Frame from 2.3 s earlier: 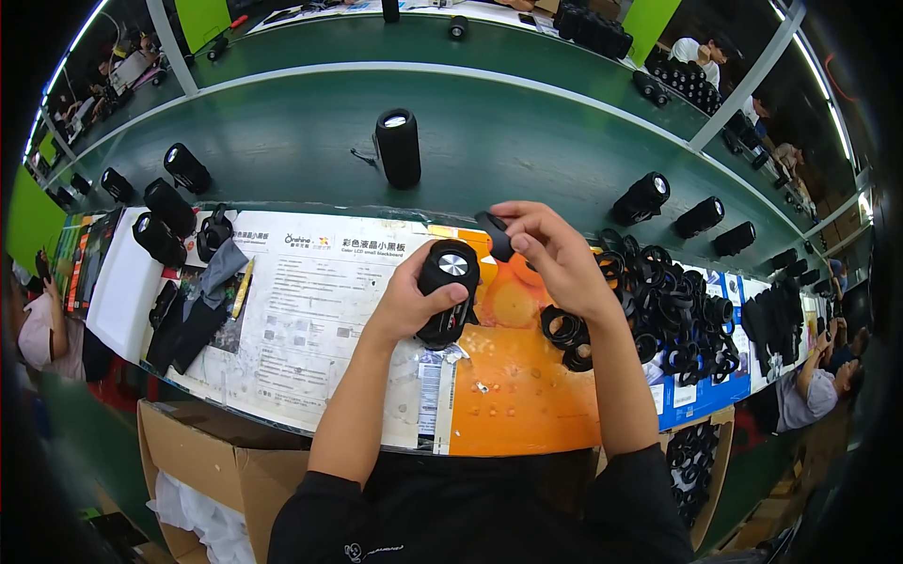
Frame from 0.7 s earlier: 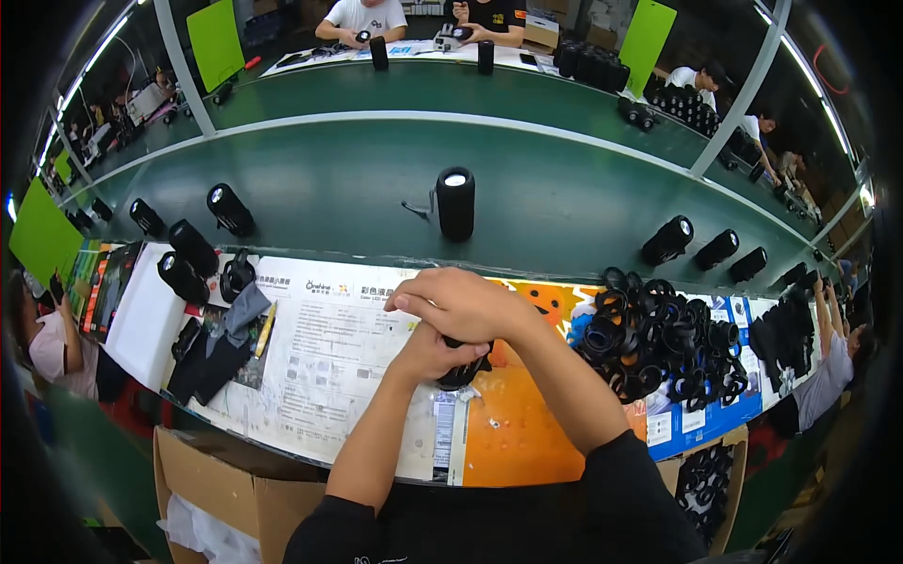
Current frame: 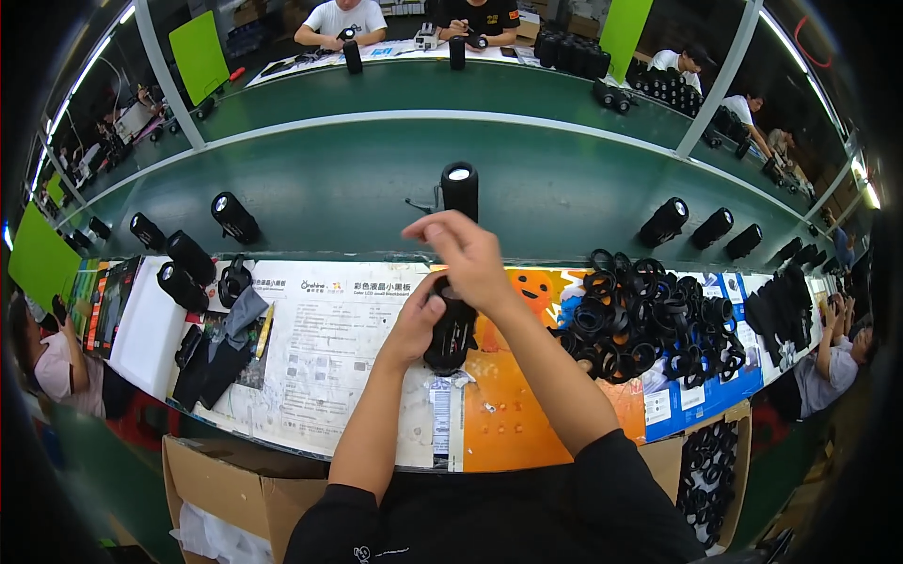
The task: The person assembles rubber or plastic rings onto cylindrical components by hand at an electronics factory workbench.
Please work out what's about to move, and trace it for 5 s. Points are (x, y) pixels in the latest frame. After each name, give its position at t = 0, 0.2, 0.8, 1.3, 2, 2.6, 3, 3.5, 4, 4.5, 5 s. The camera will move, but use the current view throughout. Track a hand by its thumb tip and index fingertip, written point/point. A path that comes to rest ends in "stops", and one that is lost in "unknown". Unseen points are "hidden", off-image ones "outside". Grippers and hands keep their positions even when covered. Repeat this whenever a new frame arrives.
black cylindrical speaker: (450, 331) (429, 307) (539, 201) (575, 199) stops
black cylindrical speaker: (236, 219) (236, 219) (236, 219) (236, 219) (281, 213) (457, 296) (438, 303) (423, 310) (430, 315) (445, 312) (447, 314)
left hand: (440, 295)/(458, 275) (395, 270)/(440, 269) (494, 206)/(464, 157) (310, 179)/(287, 149) (286, 213)/(258, 181) (425, 287)/(433, 260) (438, 299)/(438, 270) (414, 312)/(429, 270) (425, 325)/(440, 284) (417, 310)/(431, 284) (433, 307)/(438, 279)
right hand: (433, 226)/(416, 231) (479, 268)/(464, 261) (544, 205)/(558, 178) (569, 232)/(577, 207) (453, 349)/(449, 320) (487, 314)/(455, 326) (448, 355)/(452, 313) (440, 368)/(457, 312) (441, 373)/(455, 313) (430, 365)/(443, 317) (562, 326)/(560, 315)

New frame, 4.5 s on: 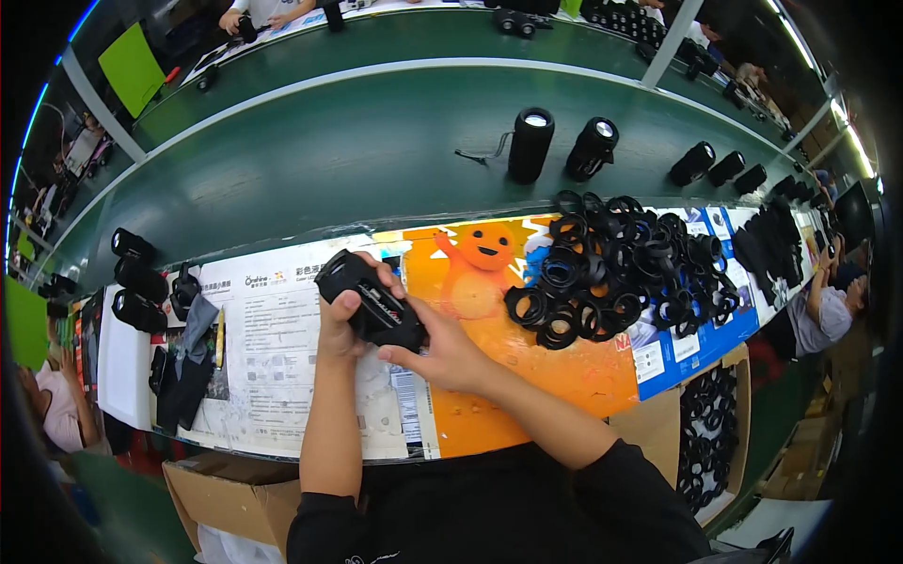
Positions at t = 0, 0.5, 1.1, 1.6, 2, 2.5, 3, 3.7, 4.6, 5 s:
black cylindrical speaker: (371, 302) (378, 299) (388, 302) (374, 293) (386, 295) (390, 295) (392, 299) (413, 299) (406, 309) (420, 332)
black rubber ring: (526, 306) (515, 305) (451, 283) (455, 281) (455, 281) (455, 281) (452, 281) (393, 266) (386, 274) hidden
left hand: (354, 296)/(371, 262) (373, 289)/(378, 254) (383, 288)/(390, 252) (364, 278)/(364, 239) (376, 292)/(386, 251) (390, 292)/(392, 255) (400, 289)/(398, 257) (426, 301)/(416, 251) (424, 300)/(416, 249) (436, 312)/(427, 276)
right hand: (384, 352)/(393, 294) (530, 285)/(526, 273) (441, 318)/(452, 280) (397, 352)/(415, 297) (404, 355)/(419, 298) (403, 355)/(417, 301) (459, 292)/(464, 279) (425, 259)/(419, 260) (427, 295)/(383, 282) (330, 303)/(345, 298)

